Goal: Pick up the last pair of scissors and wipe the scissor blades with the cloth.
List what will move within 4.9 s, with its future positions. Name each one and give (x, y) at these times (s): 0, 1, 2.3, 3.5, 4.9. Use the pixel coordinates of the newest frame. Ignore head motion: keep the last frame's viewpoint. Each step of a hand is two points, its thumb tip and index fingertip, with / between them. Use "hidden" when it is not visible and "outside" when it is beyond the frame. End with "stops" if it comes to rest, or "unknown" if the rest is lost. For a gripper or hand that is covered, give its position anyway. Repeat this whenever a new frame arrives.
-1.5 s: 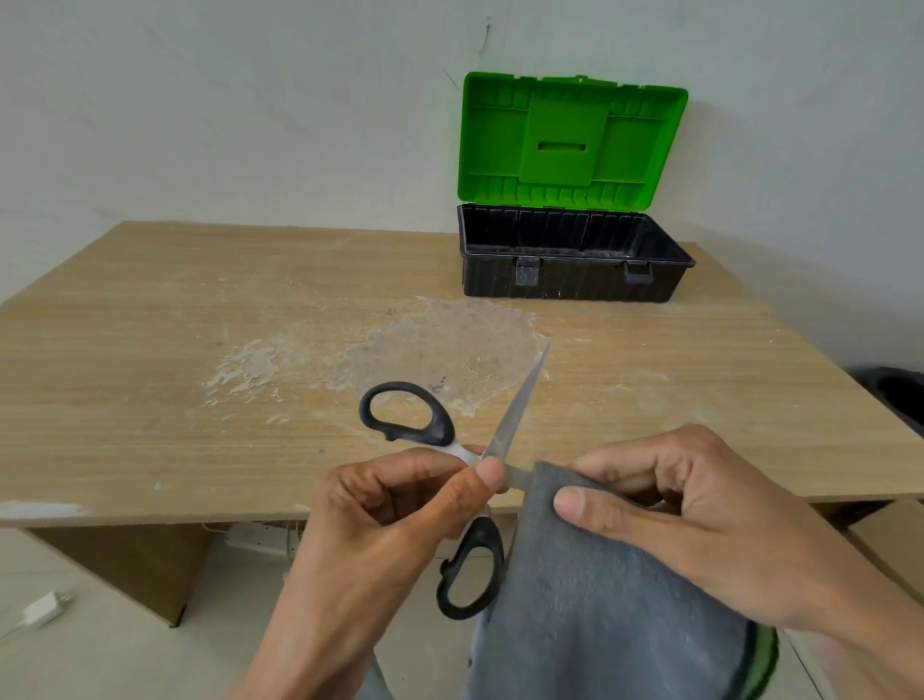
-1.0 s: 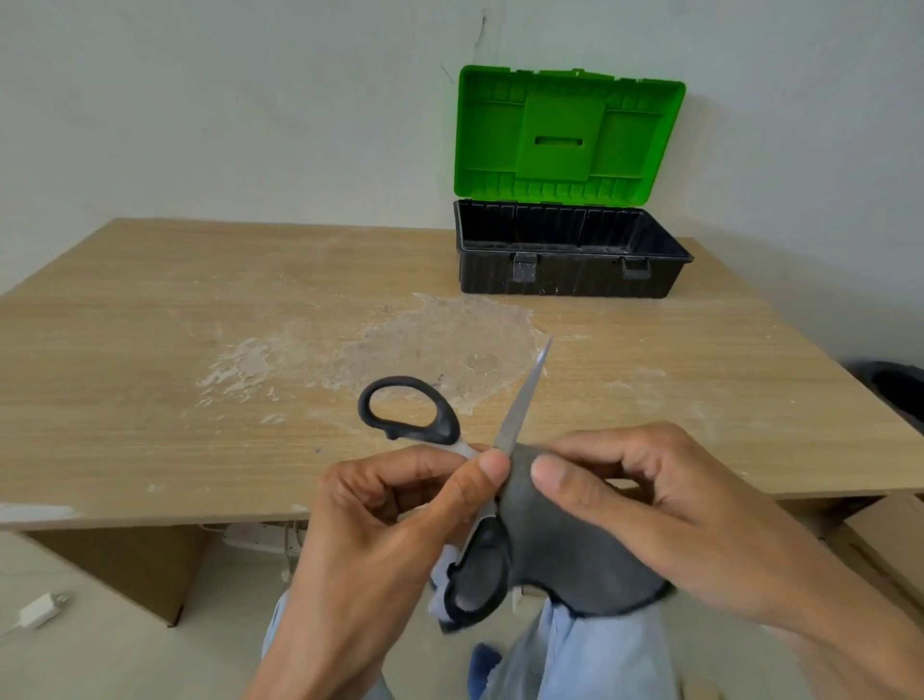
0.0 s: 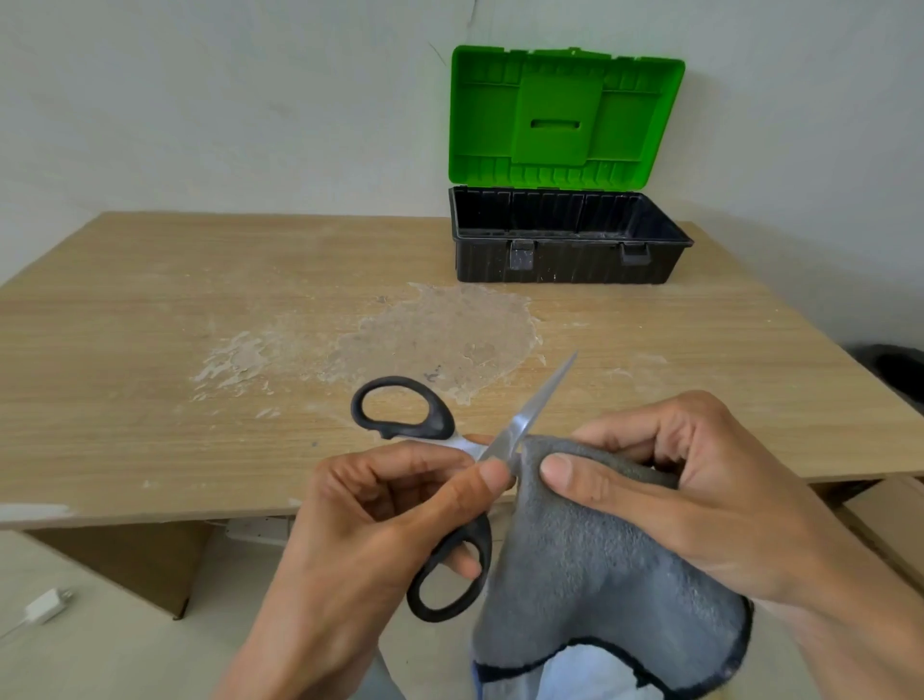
black-handled scissors: (491, 456) (489, 439) (472, 488) (492, 525) (479, 521)
grey and green cloth: (606, 570) (586, 574) (655, 511) (676, 547) (613, 584)
left hand: (513, 486)/(506, 484) (501, 456)/(501, 460) (490, 513)/(508, 480) (520, 560)/(540, 525) (494, 548)/(487, 539)
right hand: (545, 445)/(531, 468) (555, 458)/(531, 488) (685, 413)/(634, 439) (653, 450)/(601, 459) (589, 468)/(569, 501)

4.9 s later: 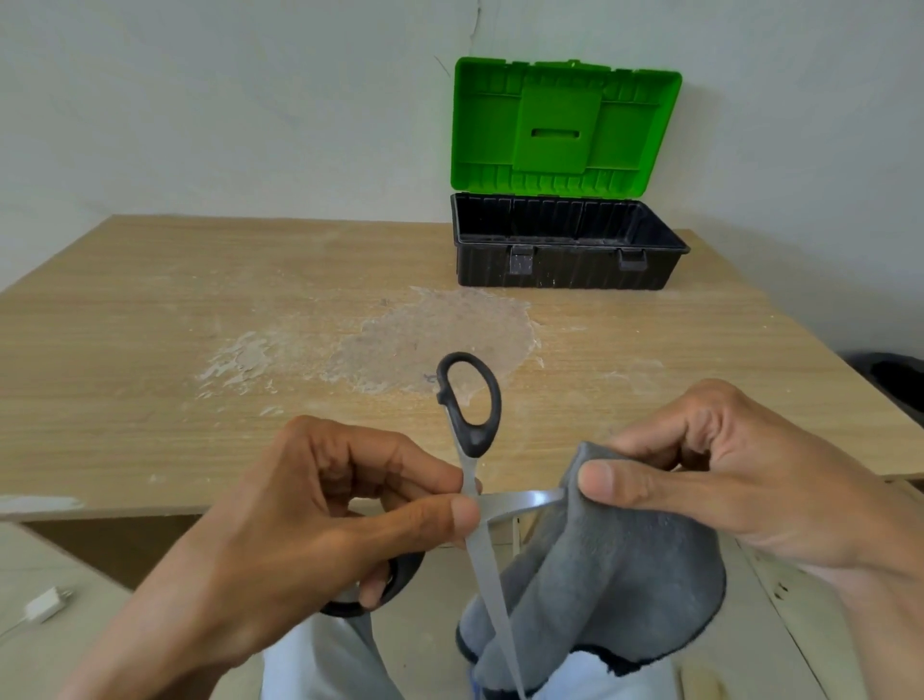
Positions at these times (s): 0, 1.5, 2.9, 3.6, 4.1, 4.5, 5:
black-handled scissors: (474, 505) (464, 488) (438, 438) (413, 367) (342, 310) (383, 265) (412, 289)
grey and green cloth: (599, 566) (652, 590) (635, 531) (579, 453) (619, 432) (561, 448) (540, 483)
left hand: (487, 529)/(481, 522) (477, 510)/(472, 500) (448, 453)/(458, 458) (420, 374)/(430, 380) (339, 309)/(358, 319) (379, 266)/(392, 271) (407, 291)/(416, 291)
right hand: (578, 457)/(560, 490) (576, 460)/(552, 501) (582, 402)/(568, 440) (514, 326)/(505, 360) (605, 285)/(572, 310) (554, 340)/(510, 340) (507, 353)/(490, 385)

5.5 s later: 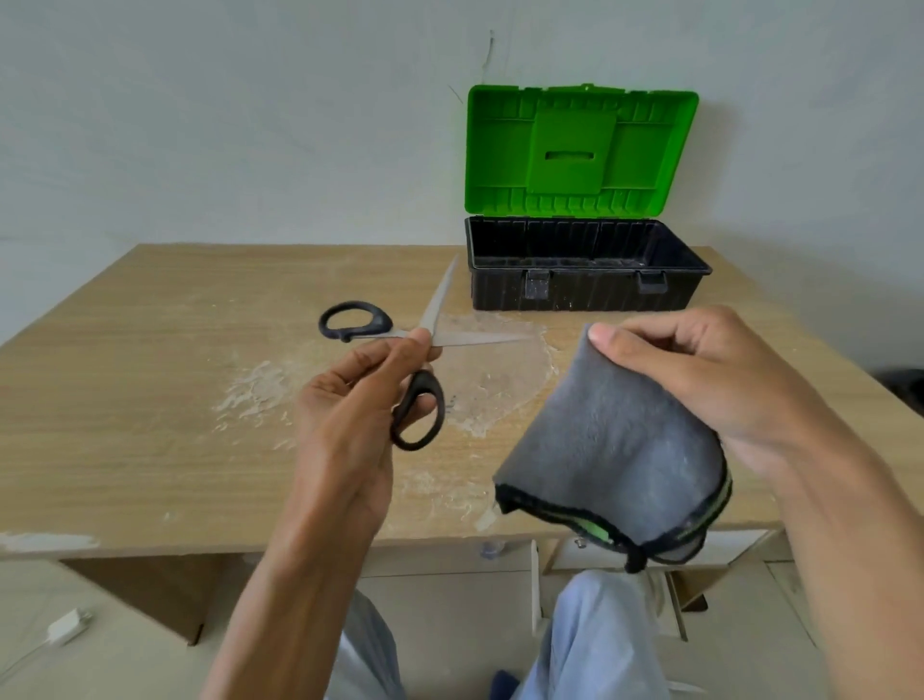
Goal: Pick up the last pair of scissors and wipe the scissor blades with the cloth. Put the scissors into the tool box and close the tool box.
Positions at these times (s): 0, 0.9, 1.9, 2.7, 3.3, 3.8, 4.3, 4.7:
black-handled scissors: (423, 335) (541, 299) (518, 241) hidden hidden hidden hidden hidden
grey and green cloth: (618, 450) (597, 451) stops
left hand: (424, 338)/(429, 346) (504, 293)/(510, 308) (542, 248)/(521, 275) (506, 259)/(498, 254) (495, 256)/(489, 249) (535, 259)/(515, 285) (523, 276)/(509, 262) (525, 273)/(511, 264)
right hand: (586, 334)/(568, 357) (570, 336)/(563, 340) (556, 271)/(548, 261) (626, 256)/(622, 277) (617, 264)/(624, 284) (616, 270)/(627, 285) (618, 230)/(625, 259) (613, 131)/(632, 80)

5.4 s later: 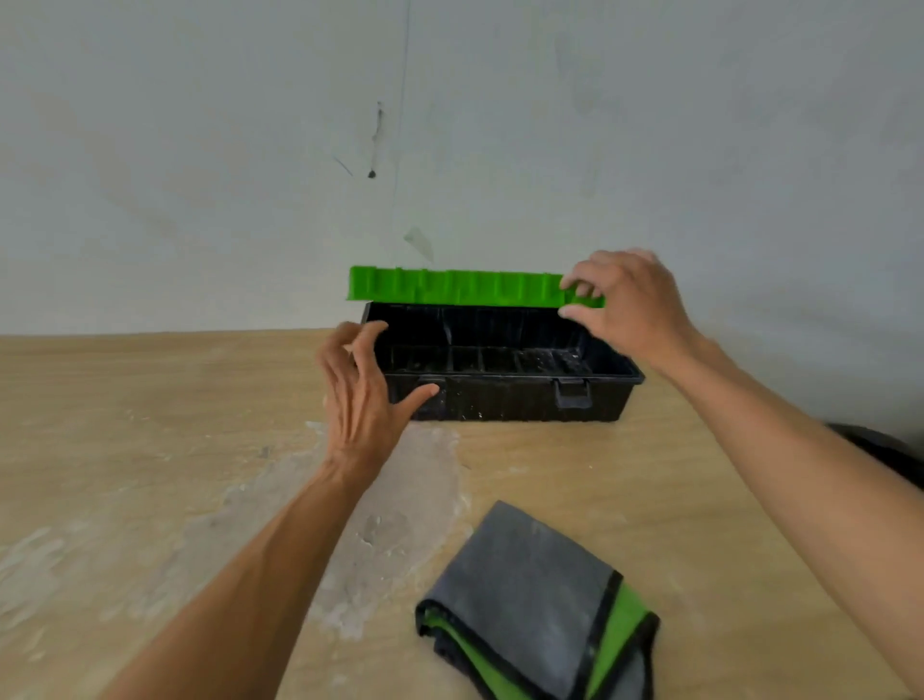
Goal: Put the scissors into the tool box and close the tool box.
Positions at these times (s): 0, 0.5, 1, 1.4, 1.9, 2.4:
black tool box with green lid: (491, 310) (495, 349) (493, 350) (497, 342) (503, 333) (500, 328)
left hand: (435, 389)/(378, 327) (438, 419)/(407, 337) (431, 399)/(415, 335) (460, 366)/(444, 343) (485, 298)/(454, 317) (477, 283)/(460, 316)
right hand: (561, 318)/(566, 294) (550, 393)/(558, 354) (568, 383)/(567, 339) (528, 343)/(555, 338) (528, 290)/(552, 325) (533, 279)/(549, 312)

